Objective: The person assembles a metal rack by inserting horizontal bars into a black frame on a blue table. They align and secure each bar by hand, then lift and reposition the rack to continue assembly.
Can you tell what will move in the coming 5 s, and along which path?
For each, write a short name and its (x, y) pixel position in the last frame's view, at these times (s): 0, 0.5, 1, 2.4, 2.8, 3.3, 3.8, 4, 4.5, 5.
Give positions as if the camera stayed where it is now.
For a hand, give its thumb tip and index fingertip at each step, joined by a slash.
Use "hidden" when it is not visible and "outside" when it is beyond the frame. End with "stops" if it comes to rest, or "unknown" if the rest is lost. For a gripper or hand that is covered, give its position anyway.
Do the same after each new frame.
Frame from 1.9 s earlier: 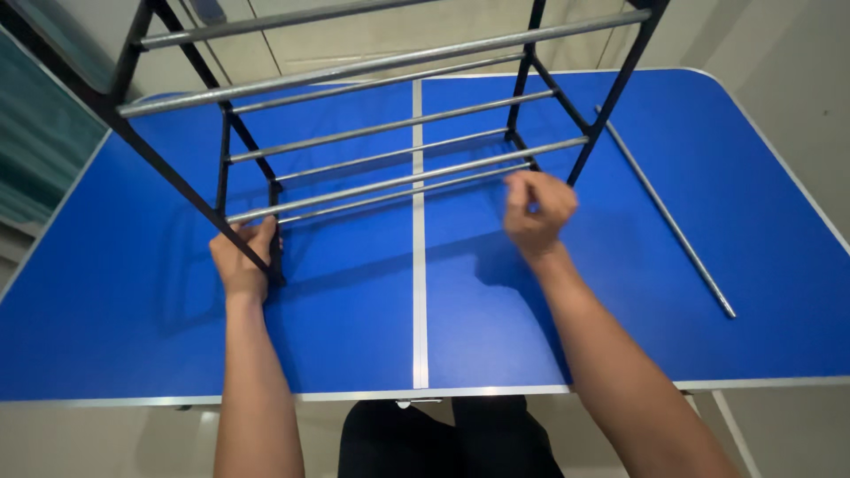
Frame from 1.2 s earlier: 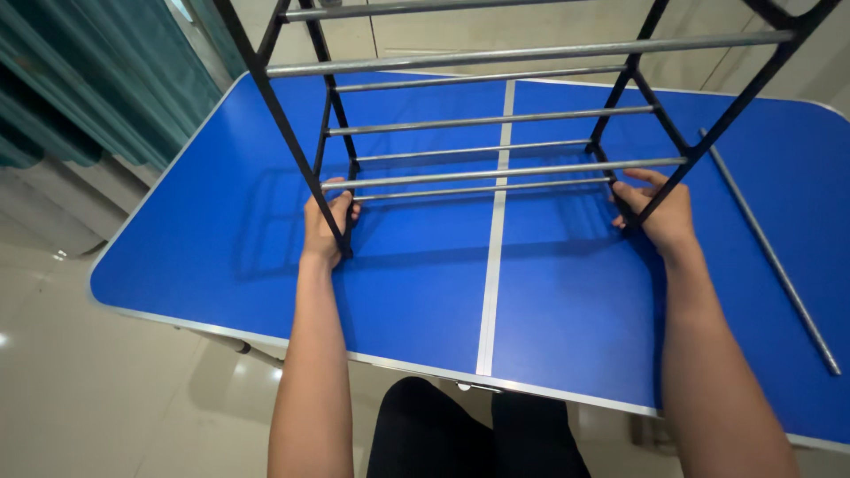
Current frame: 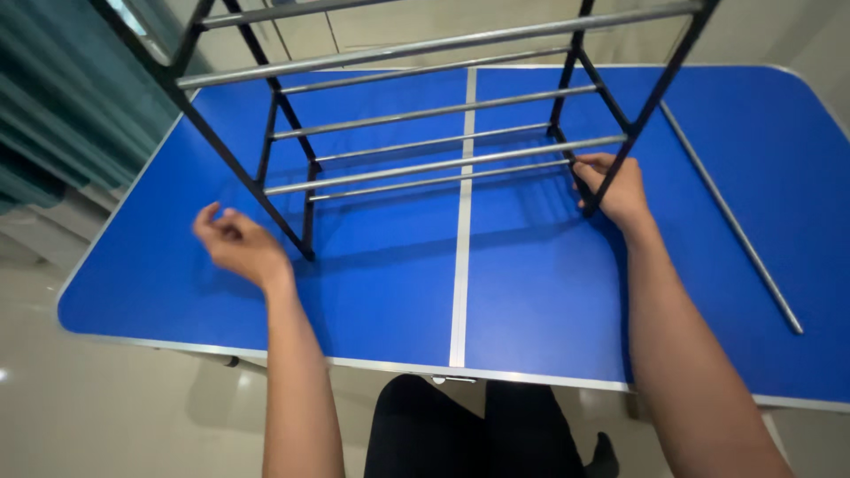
black-framed metal rack: (432, 109) (421, 102) (445, 96) (469, 110) (463, 109) (436, 100) stops
silver metal bar: (441, 181) (448, 184) (449, 186) (428, 177) (451, 175) (509, 168) (534, 174) (547, 174) (670, 190) (706, 168)
silver metal bar: (732, 216) (732, 216) (732, 216) (732, 216) (732, 216) (732, 216) (732, 216) (732, 216) (732, 216) (719, 170)
left hand: (225, 211)/(218, 205) (509, 220)/(522, 200) (521, 185)/(529, 179) (507, 174)/(505, 173) (531, 180)/(532, 176) (490, 179)/(507, 166) (498, 183)/(509, 175) (508, 182)/(517, 158) (525, 190)/(537, 153) (523, 189)/(530, 154)
right hand: (577, 166)/(576, 164) (564, 175)/(566, 177) (572, 180)/(577, 191) (576, 177)/(581, 187) (576, 172)/(575, 174) (614, 153)/(616, 140) (581, 179)/(585, 171) (604, 188)/(602, 180) (748, 259)/(745, 253) (711, 230)/(747, 197)

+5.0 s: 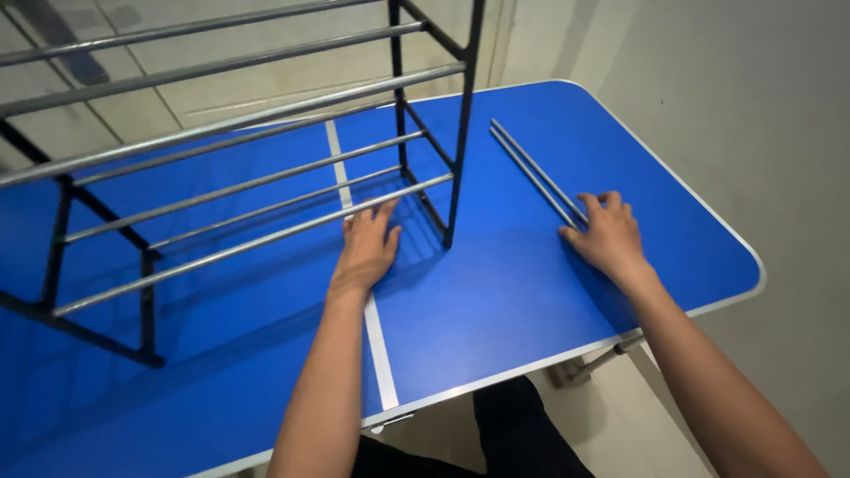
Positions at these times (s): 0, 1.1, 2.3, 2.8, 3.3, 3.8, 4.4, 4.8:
black-framed metal rack: (246, 166) (246, 166) (239, 167) (227, 177) (199, 192) (211, 206) (212, 201) (196, 206)
silver metal bar: (538, 182) (591, 170) (571, 187) stops
silver metal bar: (549, 181) (598, 167) (575, 181) stops
left hand: (398, 231)/(395, 197) (395, 228)/(394, 205) (380, 228)/(379, 209) (376, 220)/(374, 195) (390, 217)/(376, 209) (395, 212)/(373, 208) (386, 216)/(375, 210) (384, 207)/(374, 204)
right hand: (563, 230)/(581, 196) (589, 194)/(608, 194) (425, 195)/(432, 145) (408, 194)/(405, 192) (395, 201)/(391, 203) (395, 201)/(390, 199) (394, 196)/(403, 180) (390, 207)/(388, 193)

